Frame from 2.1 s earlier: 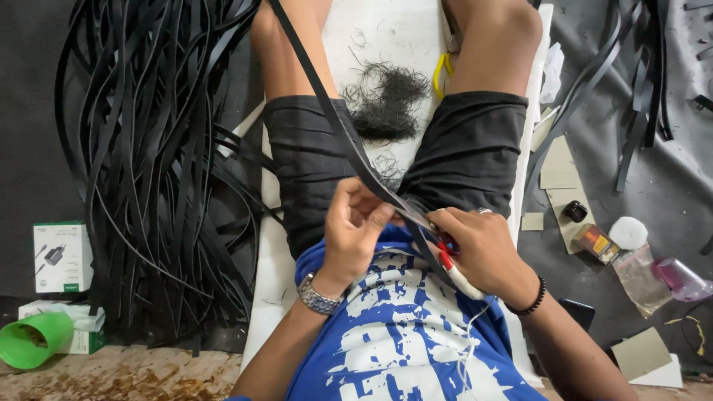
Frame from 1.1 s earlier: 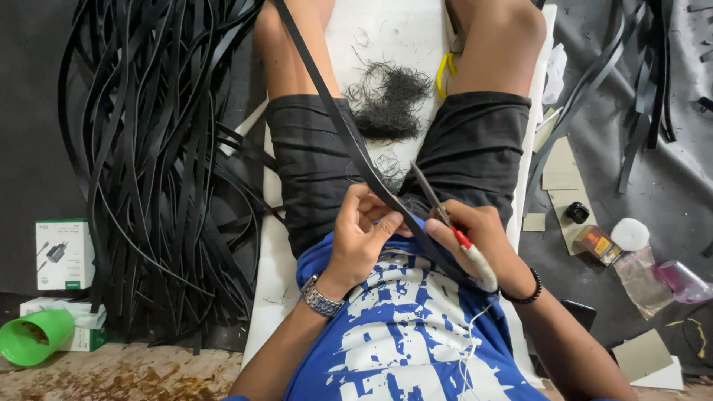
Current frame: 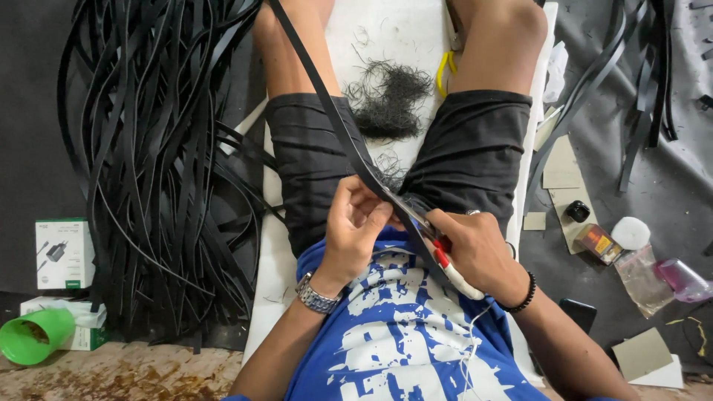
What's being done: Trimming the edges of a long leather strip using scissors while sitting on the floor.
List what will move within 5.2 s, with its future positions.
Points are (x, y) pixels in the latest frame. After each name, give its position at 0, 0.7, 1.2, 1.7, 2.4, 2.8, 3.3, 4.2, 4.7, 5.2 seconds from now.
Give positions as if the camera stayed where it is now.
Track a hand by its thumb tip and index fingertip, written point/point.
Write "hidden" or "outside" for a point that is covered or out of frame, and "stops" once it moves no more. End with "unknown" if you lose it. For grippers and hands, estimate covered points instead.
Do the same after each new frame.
red and white handled scissors: (435, 244) (440, 240) (456, 241) (434, 246) (435, 243) (436, 240) (442, 246) (433, 243) (437, 238) (450, 231)
long black leather strip: (365, 174) (371, 181) (363, 176) (362, 176) (367, 184) (373, 188) (381, 187) (373, 187) (379, 192) (392, 197)
left hand: (388, 204)/(379, 188) (393, 212)/(384, 196) (363, 185)/(360, 171) (375, 193)/(370, 182) (382, 201)/(377, 192) (391, 208)/(389, 200) (388, 200)/(385, 189) (385, 202)/(378, 194) (393, 208)/(387, 199) (405, 213)/(400, 201)

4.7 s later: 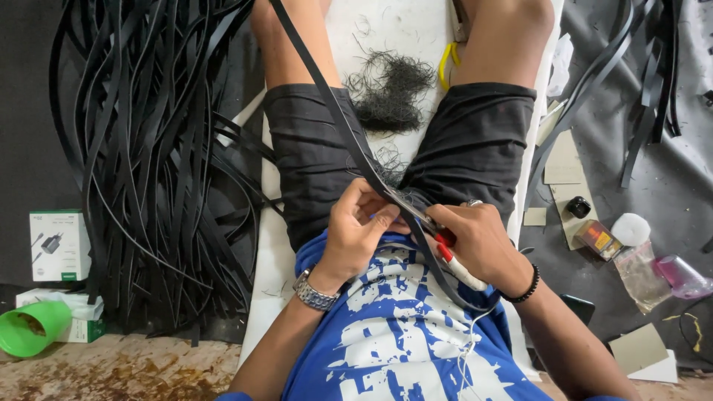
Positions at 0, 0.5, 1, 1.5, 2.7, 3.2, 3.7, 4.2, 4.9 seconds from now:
red and white handled scissors: (439, 236) (453, 230) (462, 241) (439, 240) (448, 238) (471, 224) (449, 233) (444, 237) (440, 235)
long black leather strip: (381, 189) (394, 194) (385, 189) (387, 189) (396, 188) (398, 195) (398, 193) (401, 195) (400, 200)
left hand: (395, 205)/(389, 197) (408, 211)/(403, 199) (374, 182)/(371, 166) (387, 193)/(377, 181) (398, 197)/(391, 176) (378, 182)/(371, 160) (380, 183)/(371, 165) (386, 187)/(374, 175) (390, 197)/(380, 185)
right hand: (425, 231)/(438, 233) (426, 222)/(429, 228) (435, 232)/(439, 236) (425, 235)/(434, 230) (428, 235)/(429, 232) (446, 226)/(446, 232) (434, 230)/(438, 219) (430, 230)/(444, 230) (429, 227)/(442, 230)

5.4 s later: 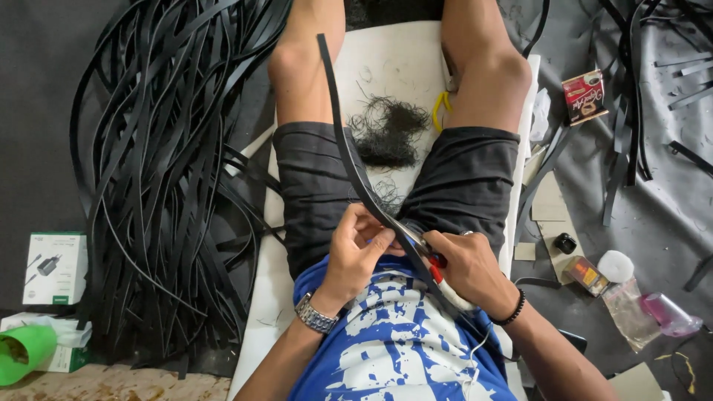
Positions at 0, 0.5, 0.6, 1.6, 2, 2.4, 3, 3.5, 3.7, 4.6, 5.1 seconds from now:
red and white handled scissors: (431, 260) (439, 263) (455, 247) (432, 261) (431, 259) (437, 260) (435, 262) (433, 261) (432, 260) (443, 274) (450, 262)
long black leather strip: (399, 235) (401, 241) (404, 249) (410, 251) (413, 253) (406, 240) (416, 257) (418, 258) (417, 261) (419, 266) (423, 267)
left hand: (391, 230)/(383, 218) (373, 215)/(369, 200) (365, 210)/(361, 198) (391, 228)/(380, 217) (396, 233)/(385, 222) (388, 222)/(381, 206) (383, 217)/(369, 200) (394, 233)/(380, 213) (393, 232)/(382, 214) (371, 218)/(357, 197) (373, 219)/(356, 201)
right hand: (422, 250)/(432, 253) (415, 259)/(423, 263) (424, 250)/(429, 251) (428, 249)/(432, 252) (424, 248)/(433, 251) (414, 255)/(422, 261) (421, 258)/(424, 249) (426, 250)/(429, 254) (423, 251)/(424, 247) (428, 268)/(427, 252) (433, 261)/(432, 246)

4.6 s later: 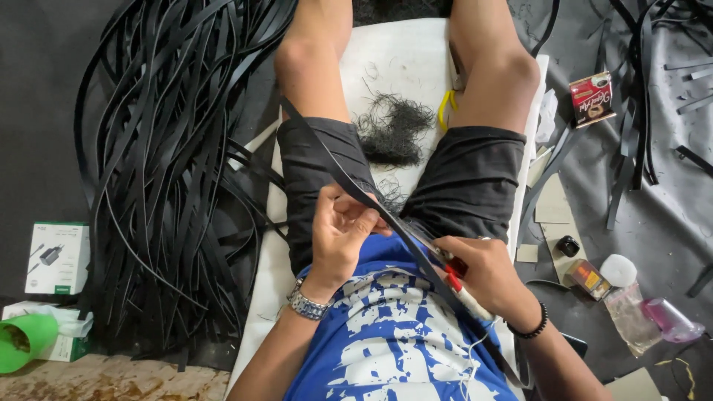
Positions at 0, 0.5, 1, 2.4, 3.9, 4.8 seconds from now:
red and white handled scissors: (447, 271) (454, 258) (444, 261) (443, 253) (428, 250) (439, 253)
long black leather strip: (423, 262) (427, 263) (427, 267) (409, 237) (410, 258) (408, 235)
left hand: (376, 213)/(362, 191) (378, 213)/(361, 195) (383, 216)/(366, 196) (389, 219)/(381, 194) (382, 216)/(371, 201) (394, 225)/(386, 207)
right hand: (431, 264)/(431, 248) (436, 257)/(436, 242) (427, 258)/(424, 247) (417, 245)/(418, 244) (422, 247)/(421, 237) (414, 246)/(418, 251)

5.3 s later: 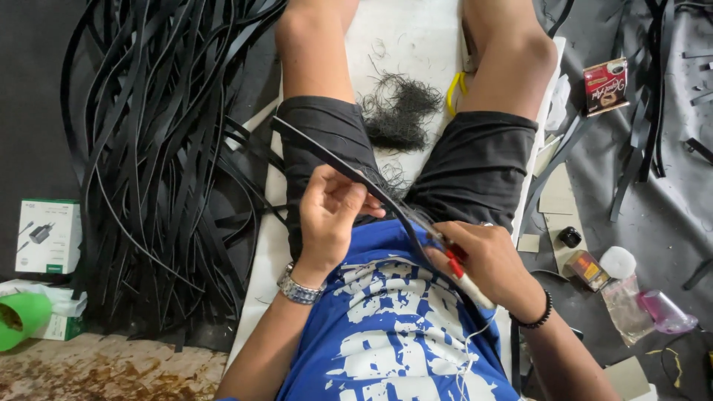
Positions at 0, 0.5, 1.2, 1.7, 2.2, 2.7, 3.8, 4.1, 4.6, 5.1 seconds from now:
red and white handled scissors: (448, 252) (438, 247) (439, 248) (440, 247) (439, 246) (438, 261) (434, 246) (435, 245) (439, 243) (446, 232)
long black leather strip: (419, 245) (420, 251) (423, 253) (427, 256) (429, 258) (406, 240) (424, 265) (427, 268) (430, 269) (423, 266)
left hand: (363, 187)/(359, 177) (383, 201)/(379, 186) (384, 201)/(379, 189) (393, 208)/(390, 195) (401, 216)/(399, 203) (360, 185)/(363, 177) (384, 197)/(387, 195) (393, 203)/(395, 202) (401, 216)/(403, 218) (398, 221)/(403, 223)
right hand: (433, 249)/(435, 237) (439, 240)/(425, 232) (432, 243)/(430, 234) (434, 239)/(430, 232) (430, 236)/(434, 231) (413, 255)/(418, 255) (424, 239)/(431, 236) (428, 238)/(431, 233) (437, 237)/(432, 232) (429, 224)/(431, 218)

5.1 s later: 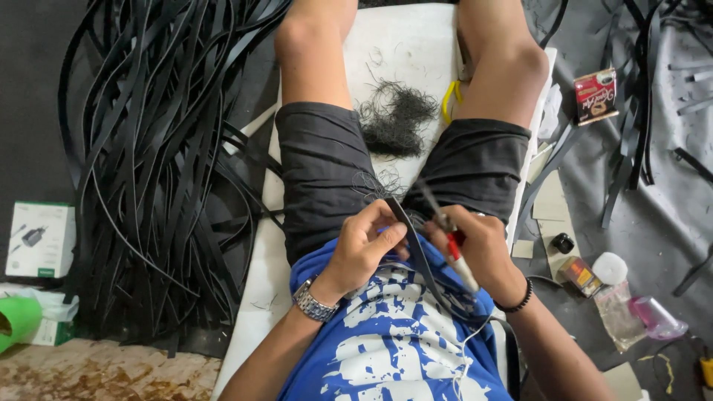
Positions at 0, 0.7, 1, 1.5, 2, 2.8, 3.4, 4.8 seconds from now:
red and white handled scissors: (449, 237) (448, 244) (457, 231) (464, 207) (464, 207) (464, 207) (464, 207) (477, 193)
long black leather strip: (426, 271) (430, 276) (434, 269) (418, 243) (320, 221) (298, 266) (157, 272) hidden
left hand: (402, 226)/(406, 227) (404, 222)/(413, 204) (406, 220)/(402, 201) (304, 119)/(317, 109) (22, 132)/(8, 117) (52, 133)/(75, 118) outside/(16, 182) (381, 161)/(376, 142)
right hand: (432, 229)/(434, 224) (420, 241)/(419, 249) (433, 224)/(438, 222) (450, 232)/(436, 215) (563, 287)/(550, 274) (499, 230)/(476, 192) (432, 96)/outside (468, 204)/(484, 172)

